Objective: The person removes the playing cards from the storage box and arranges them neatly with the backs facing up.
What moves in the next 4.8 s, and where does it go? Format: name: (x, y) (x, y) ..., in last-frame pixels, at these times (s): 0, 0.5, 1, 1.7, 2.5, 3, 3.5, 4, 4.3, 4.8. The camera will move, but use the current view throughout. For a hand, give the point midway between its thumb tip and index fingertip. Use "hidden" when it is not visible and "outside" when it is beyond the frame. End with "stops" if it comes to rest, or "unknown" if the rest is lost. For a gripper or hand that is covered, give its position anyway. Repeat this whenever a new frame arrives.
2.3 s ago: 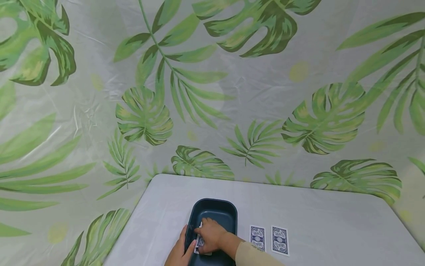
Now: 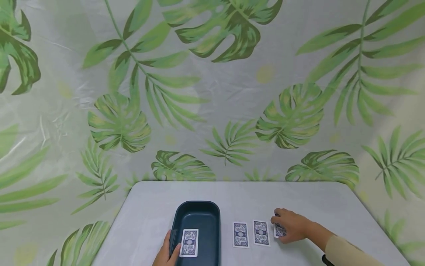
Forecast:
blue-backed playing card: (281, 228) (284, 235) stops
right hand: (276, 229) (279, 236) (279, 236) (279, 235) (279, 235) (266, 214) (223, 196) (195, 211) (189, 220) (179, 232)

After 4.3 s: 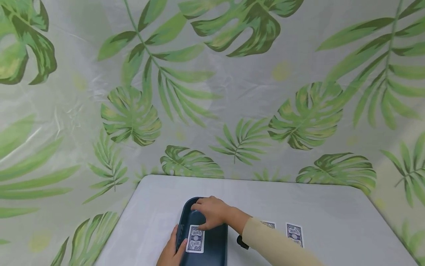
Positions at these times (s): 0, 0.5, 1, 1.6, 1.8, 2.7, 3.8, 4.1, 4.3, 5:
right hand: (197, 217) (187, 229) (189, 235) (192, 238) (192, 239) (193, 247) (191, 238) stops

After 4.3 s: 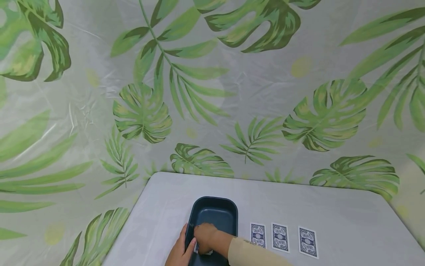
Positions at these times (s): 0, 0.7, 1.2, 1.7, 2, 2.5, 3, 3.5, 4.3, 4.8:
blue-backed playing card: (202, 245) (202, 243) (202, 242) (203, 243) (203, 243) (202, 243) (202, 241) (212, 215) (266, 206) (307, 225)
right hand: (201, 240) (200, 237) (200, 237) (202, 236) (201, 236) (198, 239) (198, 239) (211, 220) (264, 209) (304, 226)

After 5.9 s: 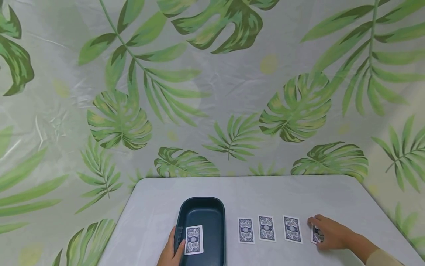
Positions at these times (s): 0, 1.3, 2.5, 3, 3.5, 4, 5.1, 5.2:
right hand: (312, 233) (300, 219) (204, 223) (194, 229) (191, 231) (189, 238) stops

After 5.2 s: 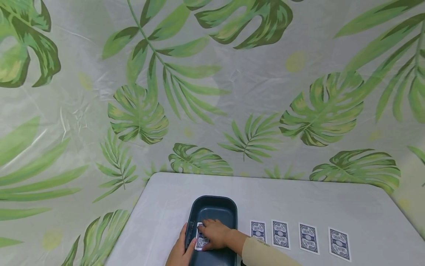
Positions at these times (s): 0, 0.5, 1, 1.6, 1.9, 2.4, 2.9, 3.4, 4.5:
blue-backed playing card: (203, 236) (203, 237) (203, 237) (203, 238) (203, 238) (204, 234) (209, 222) (216, 213) (295, 216)
right hand: (202, 237) (202, 236) (202, 236) (202, 237) (201, 237) (203, 231) (208, 219) (215, 217) (290, 219)

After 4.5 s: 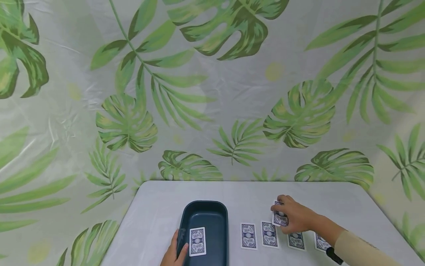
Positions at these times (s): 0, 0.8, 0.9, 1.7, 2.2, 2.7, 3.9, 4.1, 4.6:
blue-backed playing card: (281, 214) (354, 244) (357, 246) (358, 252) stops
right hand: (277, 217) (348, 245) (351, 248) (350, 255) (347, 253) stops

